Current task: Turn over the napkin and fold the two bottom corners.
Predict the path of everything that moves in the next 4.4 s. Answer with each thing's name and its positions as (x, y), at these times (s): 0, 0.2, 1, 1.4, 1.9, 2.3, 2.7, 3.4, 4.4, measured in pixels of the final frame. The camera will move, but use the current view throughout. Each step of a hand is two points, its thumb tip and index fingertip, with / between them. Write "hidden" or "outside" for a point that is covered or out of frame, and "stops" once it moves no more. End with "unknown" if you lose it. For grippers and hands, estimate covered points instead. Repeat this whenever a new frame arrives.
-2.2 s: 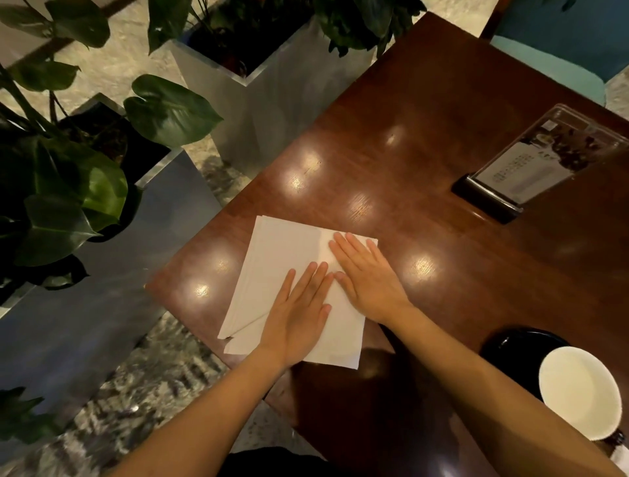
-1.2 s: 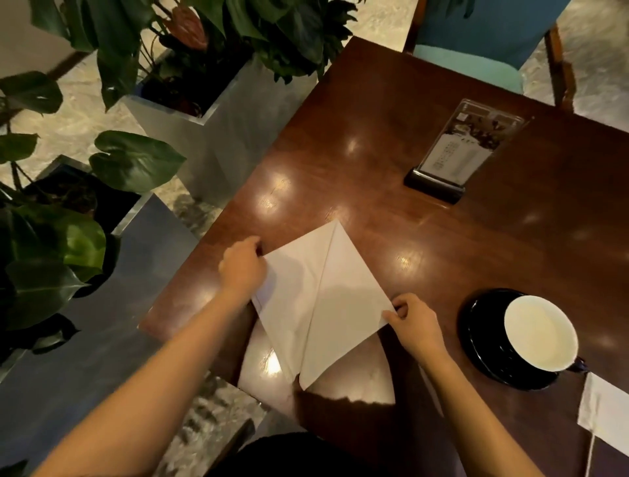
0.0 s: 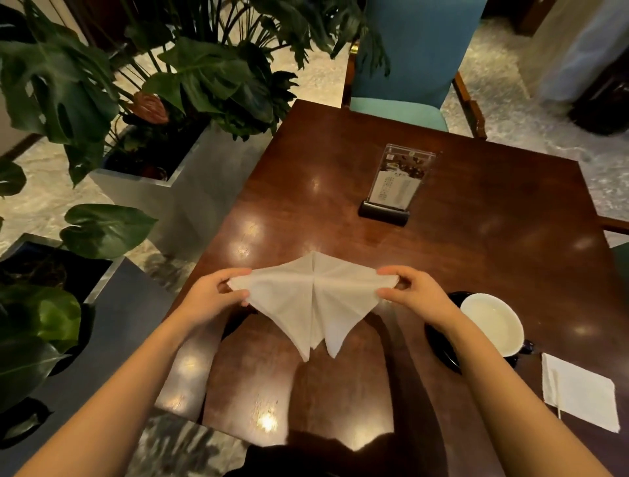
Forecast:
white cloth napkin: (316, 295) (321, 280) (323, 318) (320, 312) (319, 311) (319, 313) stops
left hand: (247, 292)/(250, 274) (246, 266)/(248, 259) (261, 289)/(257, 290) (304, 345)/(304, 326) (310, 361)/(313, 337) (312, 353)/(310, 356) (312, 359)/(312, 349) (307, 362)/(312, 361) (317, 368)/(313, 363)
right hand: (377, 289)/(374, 276) (387, 266)/(387, 264) (382, 295)/(392, 302) (345, 341)/(349, 330) (327, 356)/(329, 347) (324, 348)/(321, 345) (319, 353)/(315, 347) (344, 355)/(331, 349) (340, 322)/(337, 307)

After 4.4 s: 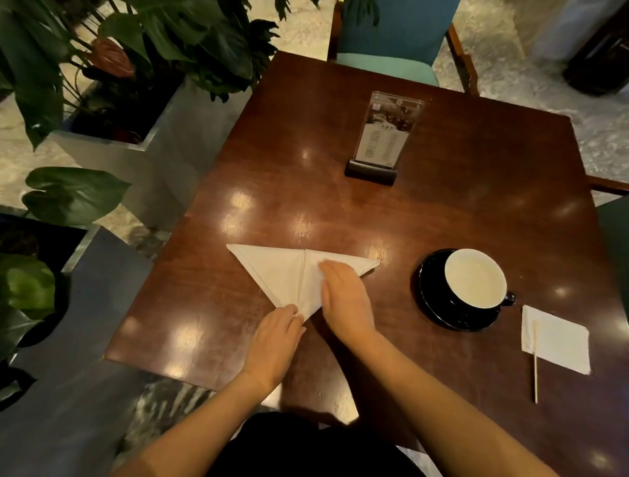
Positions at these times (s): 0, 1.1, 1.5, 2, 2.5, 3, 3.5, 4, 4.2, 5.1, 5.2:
white cloth napkin: (301, 276) (298, 278) (298, 277) (296, 278) (294, 280) (313, 274) (327, 273) (335, 284) stops
left hand: (303, 327)/(299, 322) (299, 321)/(297, 332) (300, 323)/(301, 329) (301, 320)/(303, 325) (302, 318)/(301, 320) (304, 322)/(301, 325) (290, 312)/(286, 301) (290, 326)/(294, 320) (293, 329)/(297, 319) (343, 285)/(330, 265) (343, 287)/(332, 265)
right hand: (325, 280)/(322, 266) (313, 306)/(308, 280) (316, 275)/(309, 252) (252, 269)/(243, 244) (229, 253)/(223, 246) (289, 230)/(287, 228) (341, 241)/(346, 234) (387, 284)/(371, 279) (386, 289)/(376, 287) (380, 283)/(375, 281) (379, 283)/(376, 279)

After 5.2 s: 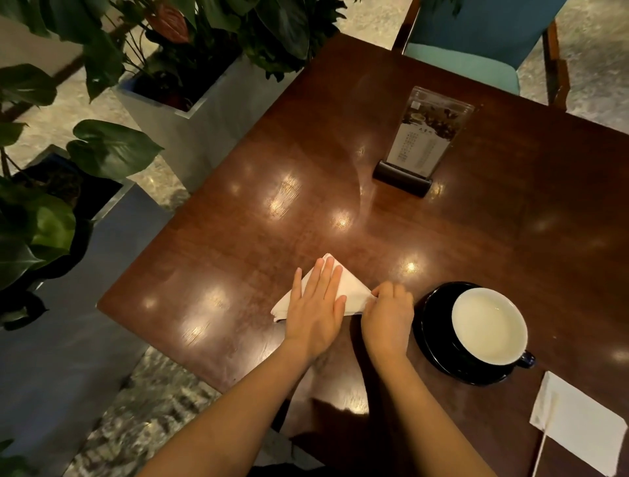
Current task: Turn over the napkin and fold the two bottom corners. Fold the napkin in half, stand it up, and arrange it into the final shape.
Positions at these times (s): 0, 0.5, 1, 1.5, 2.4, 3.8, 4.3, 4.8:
white cloth napkin: (327, 293) (326, 292) (323, 295) (328, 297) (323, 296) (298, 286) (306, 294) (299, 290)
left hand: (338, 297)/(333, 270) (314, 295)/(311, 266) (288, 293)/(283, 269) (362, 275)/(360, 249) (286, 267)/(278, 244) (293, 279)/(283, 277) (300, 281)/(304, 270) (294, 280)/(299, 276)
right hand: (378, 301)/(375, 297) (323, 284)/(330, 255) (343, 293)/(354, 271) (351, 301)/(364, 271) (353, 293)/(364, 267) (322, 269)/(335, 261) (313, 270)/(309, 279) (313, 274)/(313, 234)

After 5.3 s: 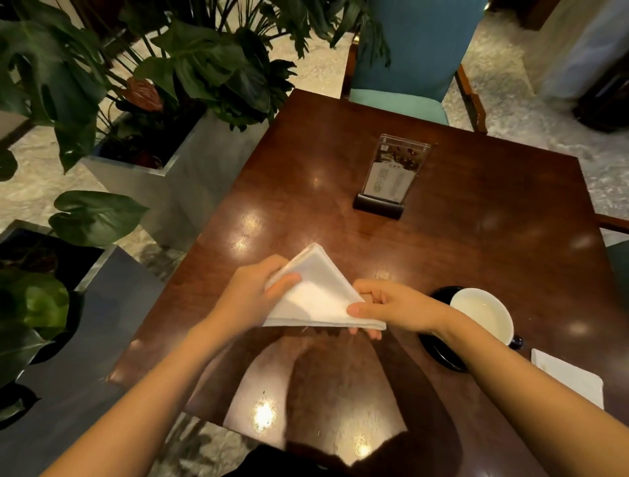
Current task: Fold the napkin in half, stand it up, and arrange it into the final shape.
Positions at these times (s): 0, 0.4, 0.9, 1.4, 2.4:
white cloth napkin: (314, 295) (348, 299) (370, 301) (366, 306) (366, 307)
left hand: (298, 271)/(294, 276) (334, 327)/(322, 326) (366, 342)/(358, 330) (362, 344)/(355, 333) (358, 350)/(355, 350)
right hand: (345, 311)/(346, 311) (378, 283)/(378, 282) (375, 269)/(368, 267) (388, 278)/(386, 278) (349, 255)/(355, 251)

